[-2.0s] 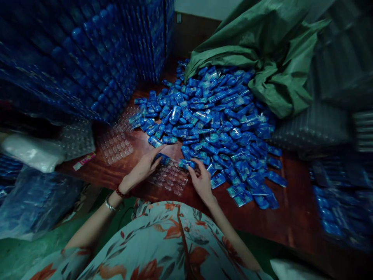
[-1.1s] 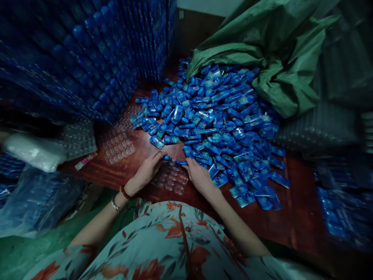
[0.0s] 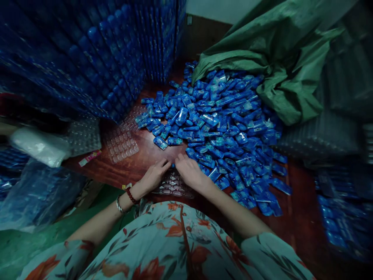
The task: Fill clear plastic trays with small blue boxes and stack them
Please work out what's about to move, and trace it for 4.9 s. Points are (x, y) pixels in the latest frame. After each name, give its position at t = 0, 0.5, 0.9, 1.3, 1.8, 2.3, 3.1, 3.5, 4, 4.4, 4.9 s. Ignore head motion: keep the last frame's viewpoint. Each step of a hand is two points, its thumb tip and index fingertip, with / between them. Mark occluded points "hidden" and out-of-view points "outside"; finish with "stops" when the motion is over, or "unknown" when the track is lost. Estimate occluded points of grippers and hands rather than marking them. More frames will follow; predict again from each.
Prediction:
small blue box: hidden hidden (150, 157) (164, 168) (167, 169) stops
small blue box: hidden hidden (200, 155) (180, 174) (178, 170) (177, 166) stops
small blue box: hidden hidden hidden hidden hidden hidden hidden (191, 192) (173, 181) (173, 175) (177, 172)
left hand: (164, 169)/(173, 166) (166, 143)/(160, 135) (149, 158)/(149, 158) (160, 172)/(167, 167) (167, 177)/(174, 171) (168, 134)/(165, 123) (157, 179)/(165, 175) (154, 178)/(163, 177) (162, 184)/(170, 179) (162, 177)/(170, 171) (177, 149)/(180, 146)
right hand: (179, 167)/(176, 165) (173, 142)/(169, 141) (196, 157)/(195, 153) (187, 180)/(179, 174) (180, 177)/(174, 171) (190, 155)/(185, 148) (190, 169)/(189, 159) (194, 183)/(192, 178) (180, 186)/(171, 181) (178, 177)/(172, 173) (185, 173)/(181, 164)

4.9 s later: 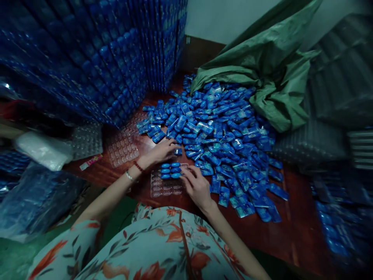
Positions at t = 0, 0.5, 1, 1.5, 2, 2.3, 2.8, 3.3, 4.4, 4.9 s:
small blue box: (178, 150) (174, 149) (170, 160) (165, 172) (158, 186) (161, 182) (164, 179) (167, 178) (160, 179) (160, 179)
small blue box: hidden hidden hidden hidden (218, 204) (211, 209) (177, 183) (174, 180) stops
small blue box: hidden hidden hidden hidden hidden hidden hidden hidden (146, 194) (160, 185)
small blue box: hidden hidden hidden hidden hidden hidden hidden hidden (189, 181) (178, 185)
left hand: (176, 154)/(179, 150) (175, 150)/(178, 148) (204, 203)/(205, 198) (206, 190)/(212, 185) (158, 190)/(161, 183) (154, 185)/(163, 179) (158, 183)/(166, 180) (161, 177)/(167, 171) (145, 196)/(144, 191) (152, 192)/(162, 188)
right hand: (183, 176)/(180, 168) (218, 193)/(214, 185) (225, 237)/(218, 223) (245, 224)/(242, 218) (211, 203)/(216, 188) (207, 205)/(209, 198) (181, 185)/(175, 180) (190, 177)/(182, 169) (189, 182)/(182, 175) (179, 187)/(173, 181)

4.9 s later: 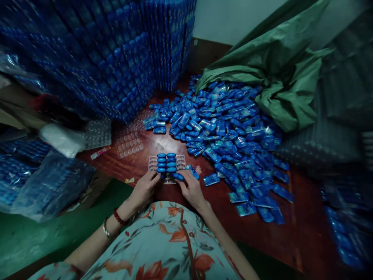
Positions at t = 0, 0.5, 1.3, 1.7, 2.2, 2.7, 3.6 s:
clear plastic tray: (167, 169) (167, 169) (173, 170) (181, 176) (197, 173) (186, 178) (186, 178)
small blue box: (161, 176) (158, 168) hidden hidden hidden hidden hidden
small blue box: (178, 177) (166, 172) hidden hidden hidden hidden hidden
left hand: (153, 181)/(163, 179) (157, 173)/(164, 170) (175, 163)/(173, 151) (181, 175)/(181, 160) (199, 175)/(194, 157) (171, 159)/(174, 149) (167, 157)/(166, 152)
right hand: (179, 179)/(174, 173) (174, 174)/(166, 170) (199, 162)/(206, 149) (187, 139)/(185, 127) (187, 144)/(177, 141) (208, 193)/(208, 180) (210, 190)/(219, 179)

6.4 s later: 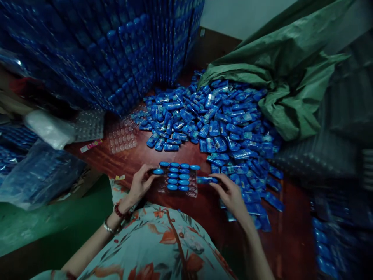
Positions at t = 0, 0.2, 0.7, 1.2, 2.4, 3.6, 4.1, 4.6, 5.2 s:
small blue box: (206, 180) (197, 174) (191, 174) (191, 172) (193, 173) (193, 173) (193, 173) (193, 173) hidden
small blue box: hidden hidden hidden hidden (149, 181) (162, 168) (162, 168) (162, 168) hidden
small blue box: hidden hidden hidden hidden (209, 173) (193, 178) (193, 178) (193, 178) hidden
small blue box: hidden hidden hidden hidden hidden hidden (166, 146) (145, 172) (162, 173)
small blue box: hidden hidden hidden hidden hidden hidden (185, 140) (195, 188) (191, 183)
left hand: (155, 172)/(156, 169) (156, 173)/(161, 172) (157, 172)/(166, 169) (157, 172)/(166, 166) (146, 183)/(145, 174) (159, 149)/(162, 147) (164, 147)/(163, 144) (139, 174)/(139, 169) (159, 182)/(165, 182)
right hand: (211, 181)/(209, 176) (202, 179)/(197, 172) (197, 177)/(188, 173) (194, 174)/(190, 172) (209, 171)/(206, 165) (187, 154)/(183, 150) (195, 147)/(190, 140) (201, 194)/(196, 189) (194, 185)/(189, 184)

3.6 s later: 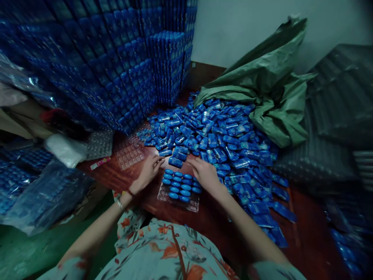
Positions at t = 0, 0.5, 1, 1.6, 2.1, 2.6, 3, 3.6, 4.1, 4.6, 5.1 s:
small blue box: hidden (169, 161) (151, 185) (167, 186) (165, 187) (165, 187) (165, 187) hidden hidden hidden hidden
small blue box: hidden (186, 153) (200, 200) (195, 195) (196, 199) (196, 199) (196, 199) hidden hidden hidden hidden
small blue box: hidden hidden hidden hidden hidden (144, 192) (161, 194) (165, 186) (164, 187) (164, 187) hidden
small blue box: hidden hidden hidden hidden hidden (209, 205) (194, 207) (193, 193) (194, 194) (194, 194) hidden
small blue box: hidden hidden hidden hidden hidden hidden hidden hidden hidden (157, 197) (160, 188)
small blue box: hidden hidden hidden hidden hidden hidden hidden hidden hidden (201, 204) (193, 200)
left hand: (163, 163)/(166, 161) (168, 161)/(167, 159) (146, 188)/(145, 183) (165, 196)/(170, 196) (168, 150)/(171, 147) (145, 191)/(145, 186) (158, 200)/(167, 195) (164, 189)/(169, 185) (173, 153)/(176, 148) (149, 199)/(153, 193) (153, 191)/(163, 187)
right hand: (189, 167)/(185, 163) (196, 160)/(191, 153) (206, 207)/(201, 201) (199, 197)/(194, 197) (183, 153)/(178, 151) (216, 206)/(209, 199) (202, 214)/(191, 208) (198, 201)/(190, 195) (189, 152)/(184, 146) (206, 208)/(204, 203) (199, 205)/(193, 197)

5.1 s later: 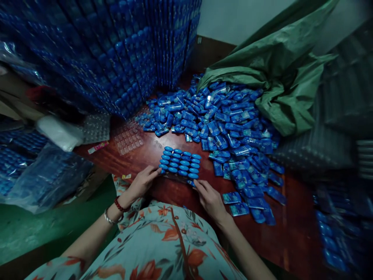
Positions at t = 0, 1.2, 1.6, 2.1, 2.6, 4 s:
small blue box: hidden hidden hidden (152, 147) (161, 179) (169, 168)
small blue box: hidden hidden hidden (208, 153) (199, 192) (181, 170)
left hand: (154, 174)/(163, 170) (159, 176)/(164, 172) (163, 133)/(163, 128) (153, 148)/(153, 143) (157, 184)/(158, 175) (168, 174)/(175, 166)
right hand: (198, 187)/(192, 180) (196, 156)/(192, 152) (189, 135)/(189, 128) (207, 154)/(206, 149) (200, 191)/(201, 182) (183, 175)/(176, 168)

